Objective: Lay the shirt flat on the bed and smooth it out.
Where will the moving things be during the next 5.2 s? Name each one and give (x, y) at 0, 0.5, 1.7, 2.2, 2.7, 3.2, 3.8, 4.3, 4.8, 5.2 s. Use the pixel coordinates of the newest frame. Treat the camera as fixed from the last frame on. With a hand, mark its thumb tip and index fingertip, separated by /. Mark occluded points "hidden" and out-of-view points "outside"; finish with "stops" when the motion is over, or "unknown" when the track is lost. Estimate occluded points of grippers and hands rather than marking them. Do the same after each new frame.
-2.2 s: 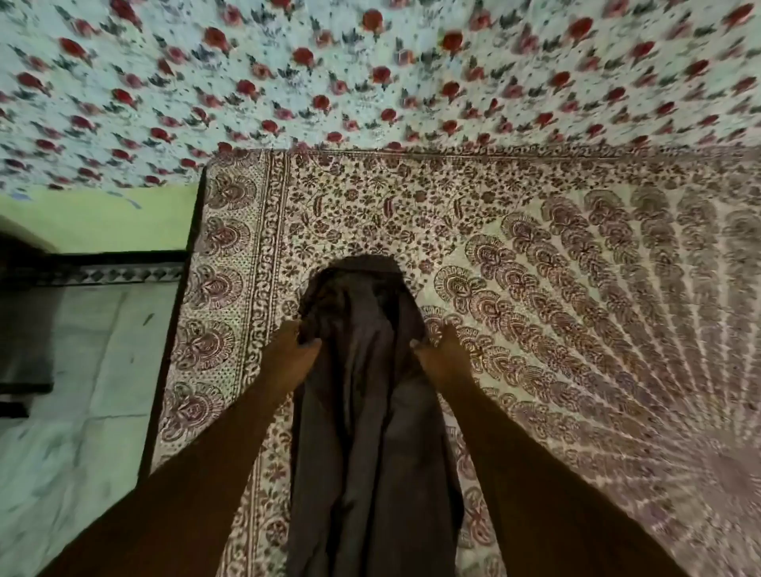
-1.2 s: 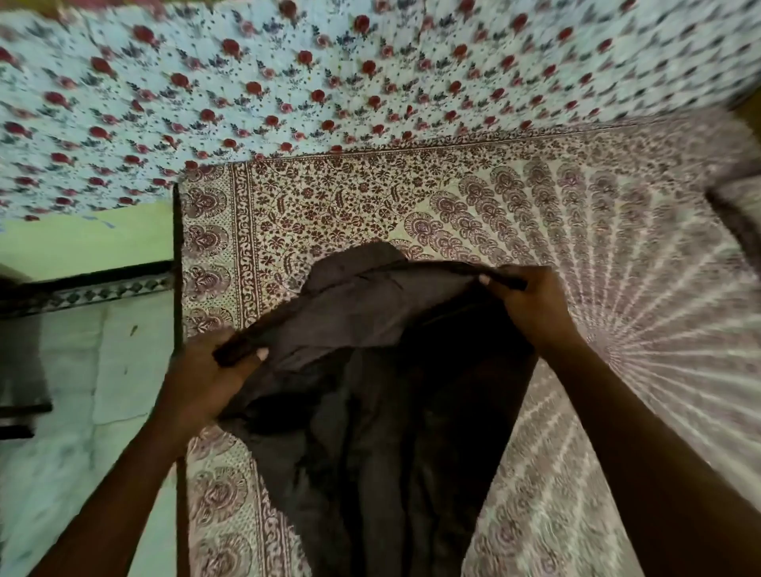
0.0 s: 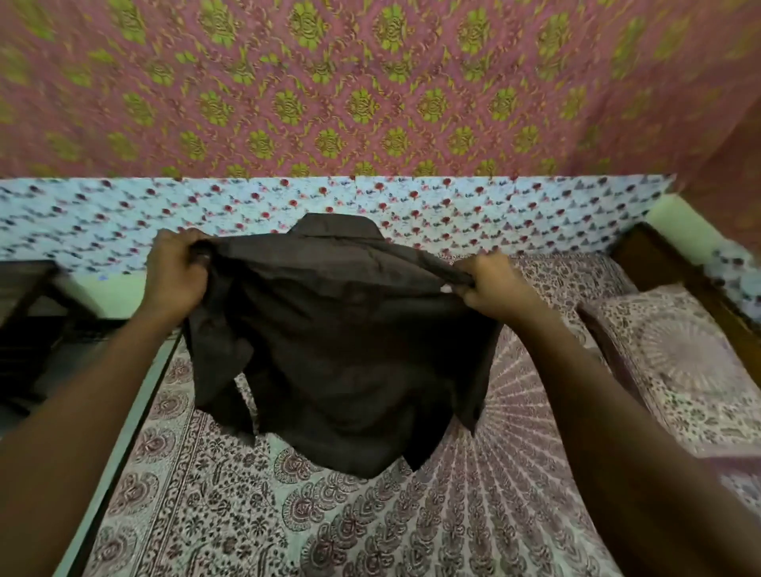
dark brown long-sleeved shirt: (345, 345) (407, 346) (425, 392) (417, 361) (398, 365) (394, 377) (396, 384) (402, 393) stops
left hand: (191, 261)/(207, 256) (253, 290)/(266, 282) (300, 274)/(322, 282) (339, 301)/(343, 278) (335, 299)/(340, 279) (344, 399)/(323, 390) (337, 469)/(321, 486) (335, 518)/(321, 522) (403, 502)/(373, 452) (400, 477)/(375, 426)
right hand: (456, 285)/(460, 285) (533, 263)/(543, 260) (593, 298)/(575, 286) (486, 302)/(487, 286) (454, 298)/(450, 287) (444, 393)/(454, 377) (478, 478)/(488, 482) (500, 503)/(510, 504) (413, 497)/(412, 461) (448, 471)/(467, 447)

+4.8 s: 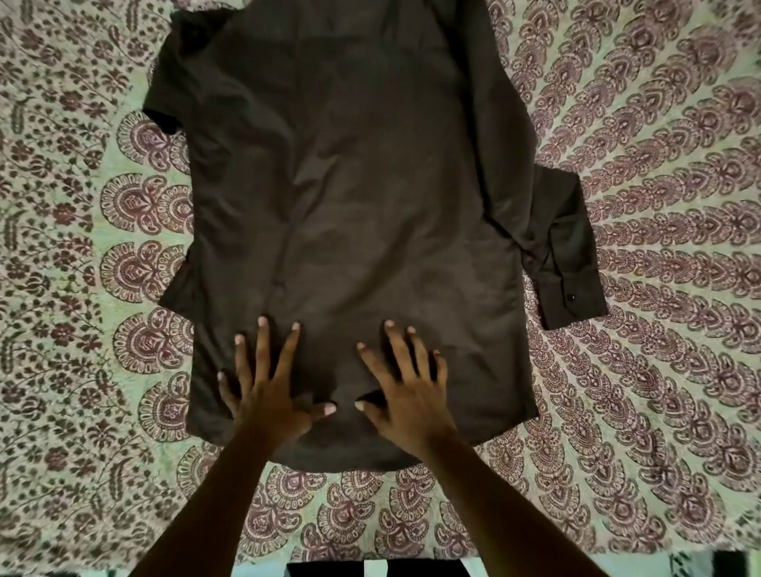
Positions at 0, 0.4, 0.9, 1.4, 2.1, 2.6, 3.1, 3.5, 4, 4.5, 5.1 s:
dark brown long-sleeved shirt: (357, 214) (355, 218) (355, 228) (350, 227) (349, 225) (346, 219) (350, 191) (347, 167) (352, 183) (354, 160) (360, 170)
left hand: (342, 410)/(296, 326) (338, 376)/(291, 290) (353, 358)/(302, 242) (342, 356)/(297, 241) (342, 352)/(295, 240) (323, 274)/(296, 244) (340, 158)/(317, 110) (338, 164)/(317, 115) (338, 166)/(316, 114) (318, 106)/(309, 95) outside
right hand: (362, 402)/(366, 345) (429, 367)/(470, 327) (452, 280)/(499, 257) (434, 208)/(479, 183) (352, 192)/(362, 146) (392, 162)/(400, 121) (419, 90)/(440, 49) (392, 35)/(414, 6) outside (363, 78)/(376, 47) (369, 80)/(389, 48)

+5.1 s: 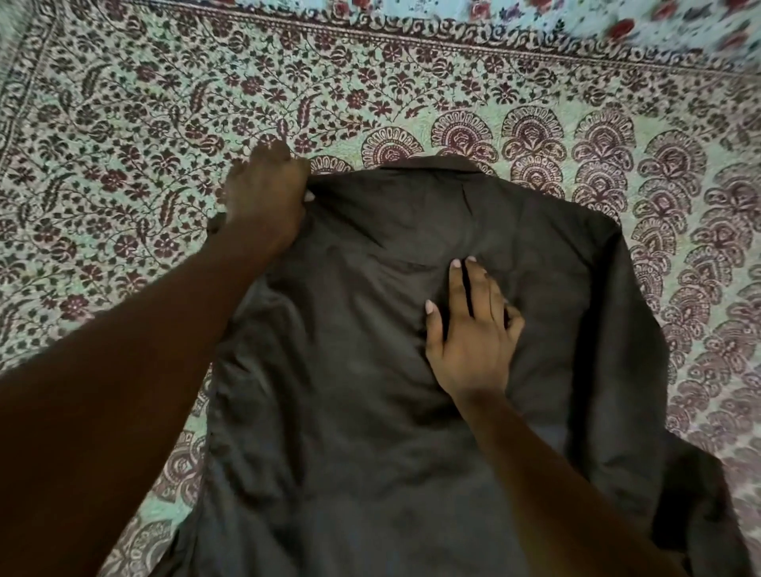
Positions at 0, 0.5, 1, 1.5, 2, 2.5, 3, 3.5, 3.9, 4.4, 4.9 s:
dark brown long-sleeved shirt: (416, 410) (411, 411) (411, 406) (406, 409) (410, 412) (404, 441) (404, 469) (411, 488) (408, 494) (410, 511) (406, 566)
left hand: (299, 197)/(292, 173) (378, 241)/(357, 212) (408, 192)/(418, 150) (410, 254)/(399, 201) (420, 264)/(406, 201) (319, 394)/(298, 330) (385, 533)/(373, 457) outside/(284, 557) outside outside outside
right hand: (438, 304)/(465, 266) (486, 261)/(537, 238) (464, 243)/(491, 210) (517, 229)/(565, 208) (513, 267)/(557, 233) (459, 366)/(493, 313) (421, 502)/(440, 435) outside/(424, 545) outside outside outside

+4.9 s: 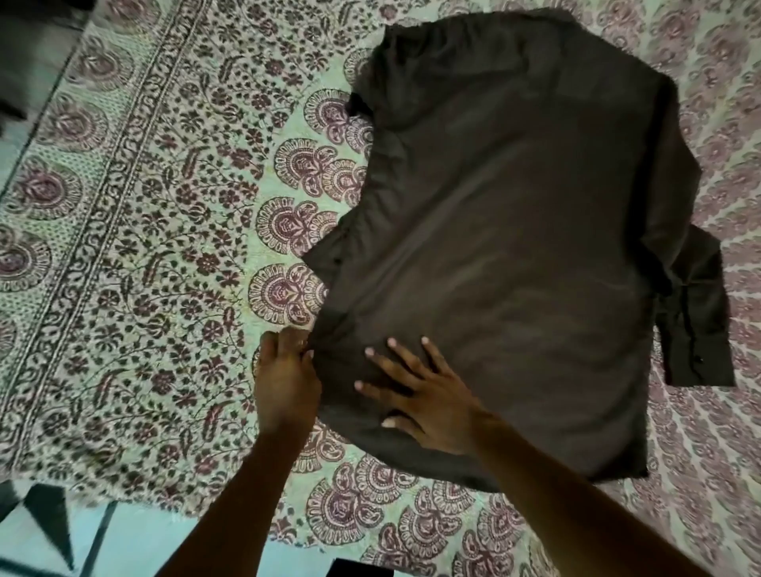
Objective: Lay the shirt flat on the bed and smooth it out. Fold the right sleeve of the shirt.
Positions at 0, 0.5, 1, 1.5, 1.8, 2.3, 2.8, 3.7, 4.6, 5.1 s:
dark brown long-sleeved shirt: (499, 256) (502, 246) (502, 246) (482, 257) (548, 263) (612, 241) (719, 242) (732, 223) (499, 216) (499, 216)
left hand: (302, 362)/(299, 342) (411, 454)/(391, 354) (503, 457)/(512, 383) (655, 379)/(628, 306) (675, 387)/(631, 310) (681, 388)/(631, 312) outside outside (633, 161)/(619, 134) (622, 161)/(618, 123)
right hand: (385, 415)/(364, 377) (492, 445)/(503, 401) (591, 449)/(609, 409) (688, 347)/(703, 356) outside outside outside outside (717, 170)/(724, 144) (686, 138)/(709, 113)

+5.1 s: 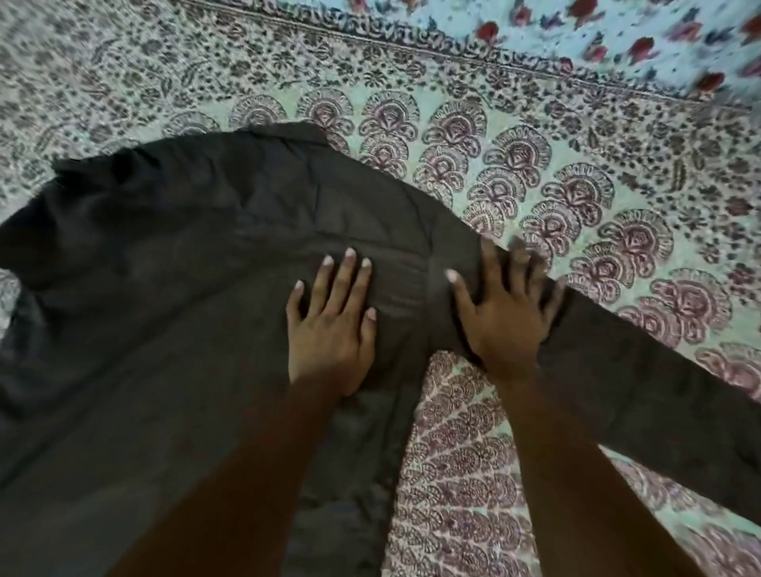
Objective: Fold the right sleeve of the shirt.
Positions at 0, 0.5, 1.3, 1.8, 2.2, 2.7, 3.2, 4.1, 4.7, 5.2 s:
left hand: (366, 310)/(358, 261) (365, 308)/(356, 260) (516, 347)/(511, 308) (590, 409)/(598, 352) (595, 411)/(599, 351) (574, 384)/(573, 343) (427, 552)/(424, 482) outside/(257, 520) outside outside
right hand: (453, 276)/(486, 241) (457, 290)/(481, 250) (587, 371)/(620, 334) (664, 446)/(694, 397) (696, 462)/(760, 432) (680, 444)/(748, 415) (365, 333)/(373, 274) (322, 533)/(317, 454) outside outside/(298, 575)

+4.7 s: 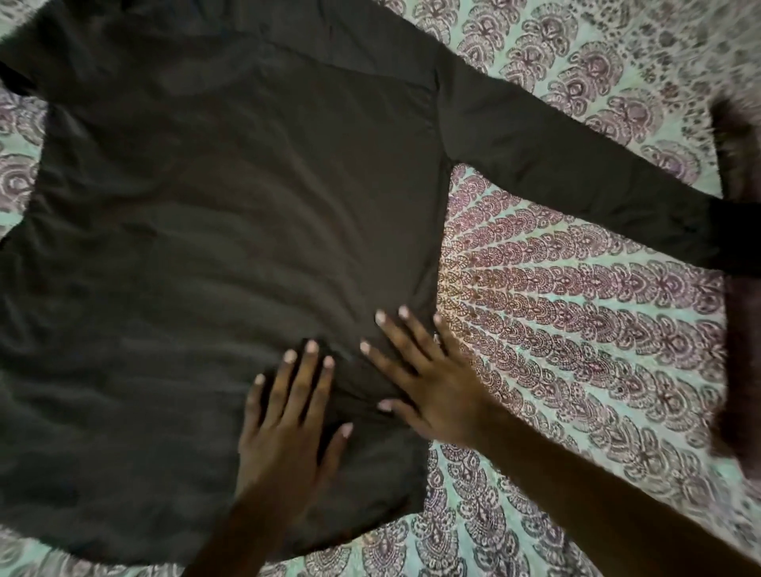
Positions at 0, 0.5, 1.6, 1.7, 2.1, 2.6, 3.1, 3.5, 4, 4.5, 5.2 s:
left hand: (342, 423)/(322, 362) (325, 431)/(311, 368) (209, 451)/(199, 382) (202, 471)/(189, 400) (135, 465)/(113, 397) (33, 504)/(3, 439) outside outside (6, 335)/(10, 279) (14, 334)/(20, 280) outside
right hand: (382, 394)/(373, 337) (356, 376)/(369, 324) (334, 500)/(407, 462) (304, 450)/(363, 403) (343, 486)/(402, 455) (164, 500)/(171, 431) (40, 472)/(51, 391) (44, 374)/(72, 298) (69, 300)/(98, 240) (62, 222)/(72, 159) (64, 245)/(100, 195)

